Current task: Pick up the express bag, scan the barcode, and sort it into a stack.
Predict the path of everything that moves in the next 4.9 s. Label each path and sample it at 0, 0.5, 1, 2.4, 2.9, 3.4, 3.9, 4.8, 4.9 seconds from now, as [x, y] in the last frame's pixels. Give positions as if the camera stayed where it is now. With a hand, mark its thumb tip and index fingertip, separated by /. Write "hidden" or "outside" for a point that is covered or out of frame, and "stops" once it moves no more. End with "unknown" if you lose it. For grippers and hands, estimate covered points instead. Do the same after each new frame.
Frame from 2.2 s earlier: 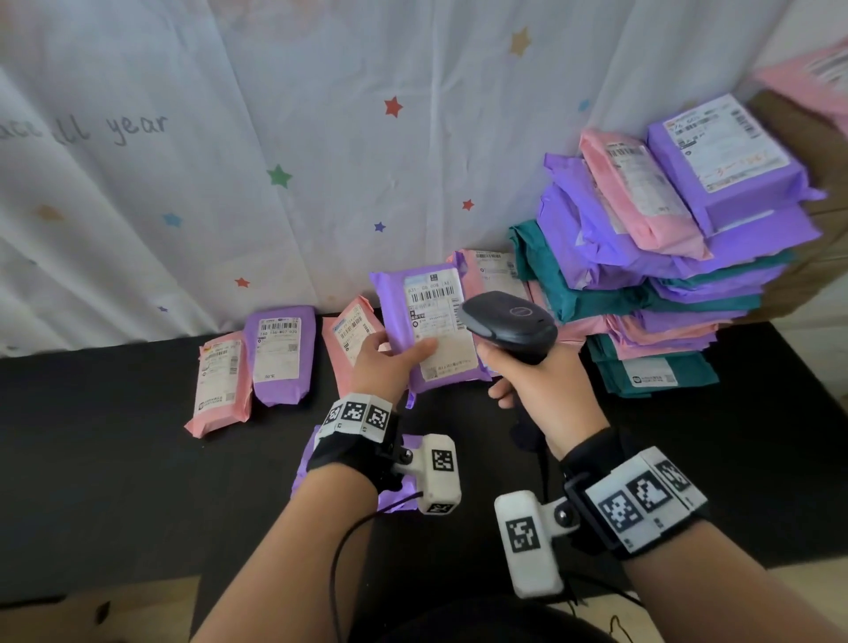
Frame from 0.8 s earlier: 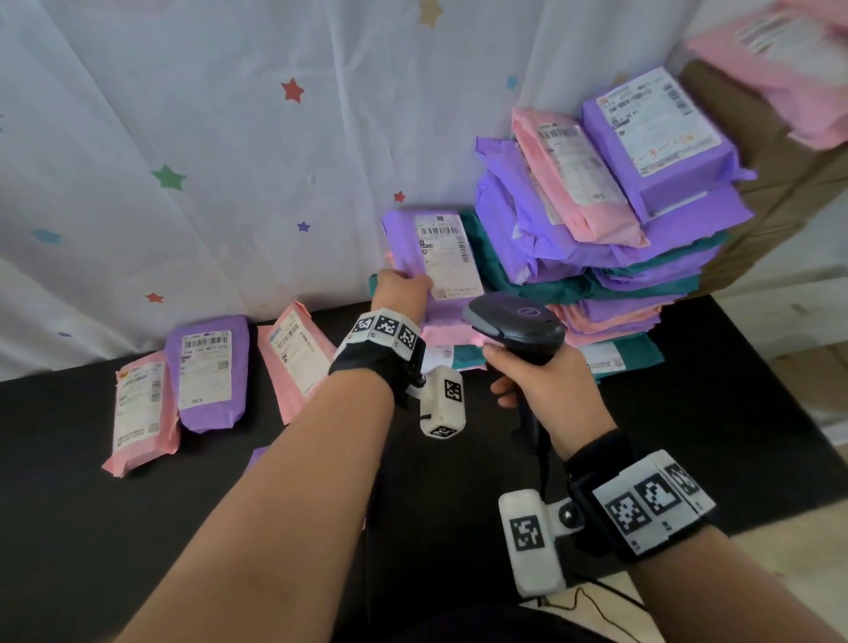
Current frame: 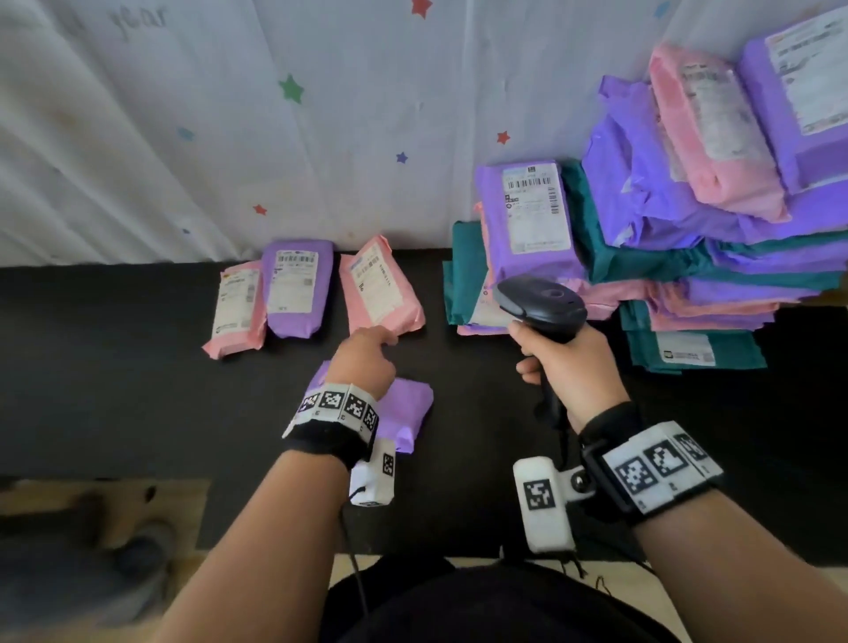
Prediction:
purple express bag with white label: [387, 406] [363, 405] [381, 323] [426, 283] [401, 260] [408, 262] [461, 196] [567, 189] [565, 188]
black handheld barcode scanner: [542, 308] [493, 330] [527, 297] [557, 249] [491, 280] [500, 277] [550, 268] [656, 279] [652, 278]
left hand: [375, 364]/[394, 338] [361, 424]/[376, 380] [351, 304]/[357, 331] [405, 307]/[400, 290] [410, 290]/[398, 280] [411, 284]/[398, 275] [456, 222]/[442, 220] [563, 205]/[520, 177] [566, 197]/[521, 178]
right hand: [511, 322]/[522, 320] [467, 347]/[482, 336] [487, 320]/[499, 324] [518, 278]/[523, 273] [462, 305]/[468, 311] [471, 301]/[477, 307] [517, 289]/[522, 293] [616, 295]/[624, 292] [612, 295]/[620, 292]

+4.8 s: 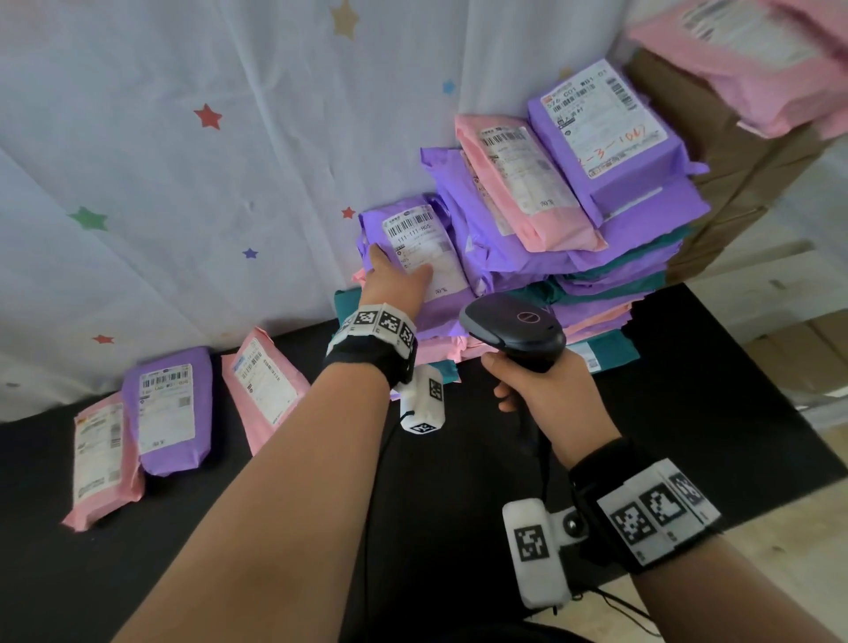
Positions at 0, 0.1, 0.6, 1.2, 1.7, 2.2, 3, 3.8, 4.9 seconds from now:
purple express bag with white label: [416, 257] [414, 257] [399, 269] stops
pink express bag with blue-marked label: [266, 386] [266, 386] [266, 386] [276, 376] [296, 389] [283, 364] [284, 363] [501, 131] [547, 145]
black handheld barcode scanner: [514, 330] [511, 331] [423, 360] [373, 372] [368, 371] [330, 382] [334, 393] [695, 251] [485, 294]
left hand: [422, 268]/[376, 247] [421, 261]/[377, 248] [288, 367]/[280, 353] [306, 387]/[243, 402] [289, 407]/[277, 405] [260, 403]/[246, 390] [254, 412]/[244, 399] [511, 159]/[467, 135] [347, 317]/[348, 301]
right hand: [485, 354]/[492, 348] [481, 355]/[488, 349] [397, 388]/[407, 380] [353, 396]/[365, 381] [347, 395]/[360, 386] [304, 410]/[316, 400] [305, 419]/[320, 413] [639, 272]/[647, 277] [455, 327]/[464, 330]

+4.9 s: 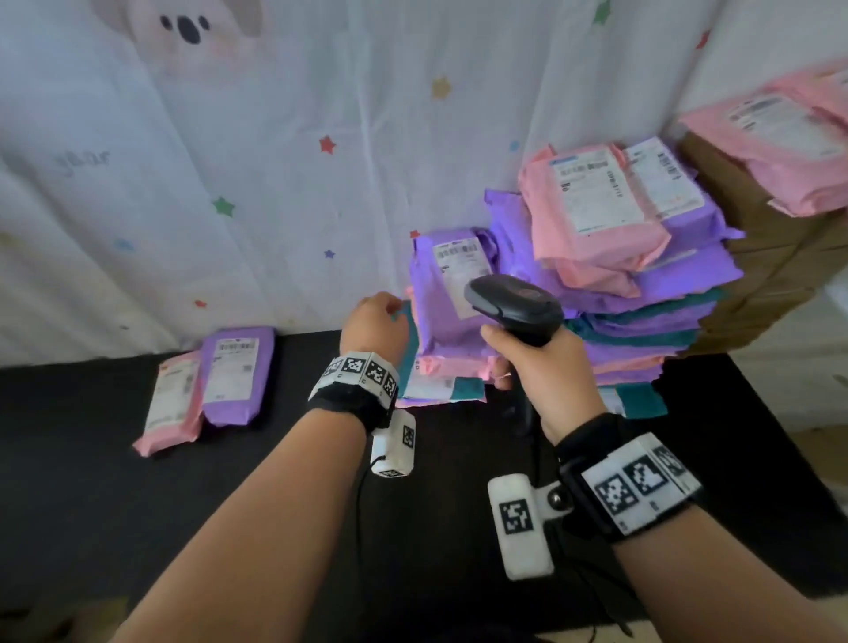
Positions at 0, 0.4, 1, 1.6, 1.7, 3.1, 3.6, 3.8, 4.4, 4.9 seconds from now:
small purple express bag with white label: [236, 374] [236, 374] [276, 385] [305, 374] [308, 366] [431, 252] [465, 258] stops
pink express bag with yellow-marked label: [172, 400] [172, 400] [172, 400] [172, 400] [172, 400] [172, 400] [172, 400] [172, 400] [187, 398] [213, 395]
black handheld barcode scanner: [515, 308] [361, 369] [338, 381] [381, 375] [379, 374] [509, 341] [553, 338] [516, 332] [327, 375] [315, 378]
left hand: [396, 315]/[399, 303] [239, 394]/[228, 378] [267, 410]/[253, 400] [299, 395]/[287, 388] [306, 394]/[296, 385] [425, 263]/[398, 260] [466, 260]/[444, 258] [424, 252]/[411, 257] [192, 416]/[178, 410] [213, 414]/[186, 415]
right hand: [485, 331]/[493, 336] [340, 389]/[353, 382] [321, 396]/[332, 388] [355, 394]/[368, 388] [355, 389]/[366, 385] [475, 354]/[483, 353] [519, 349]/[526, 348] [485, 346]/[495, 343] [306, 393]/[321, 385] [292, 393]/[313, 384]

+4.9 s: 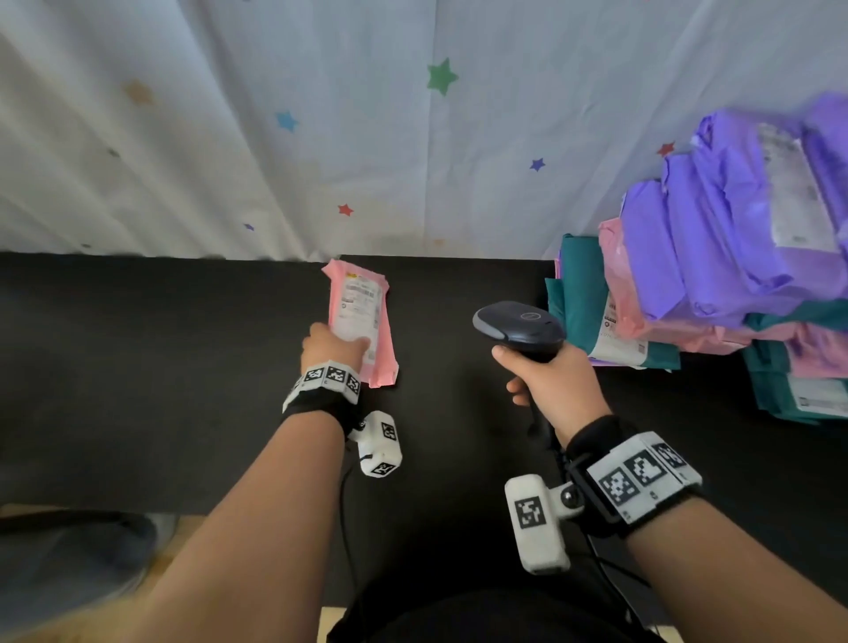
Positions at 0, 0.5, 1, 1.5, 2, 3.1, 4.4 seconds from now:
pink express bag with yellow-marked label: [360, 321] [497, 284] [567, 271] [563, 280] [653, 192] [817, 172] [814, 174]
black handheld barcode scanner: [519, 329] [636, 319] [735, 320] [745, 328] outside outside outside
left hand: [364, 342]/[330, 339] [502, 318]/[481, 309] [587, 312]/[554, 294] [579, 318]/[551, 303] [684, 236]/[633, 226] [836, 201]/[742, 181] outside
right hand: [496, 345]/[509, 333] [600, 336]/[602, 333] [695, 343]/[681, 335] [701, 351]/[690, 349] [798, 336]/[794, 344] outside outside

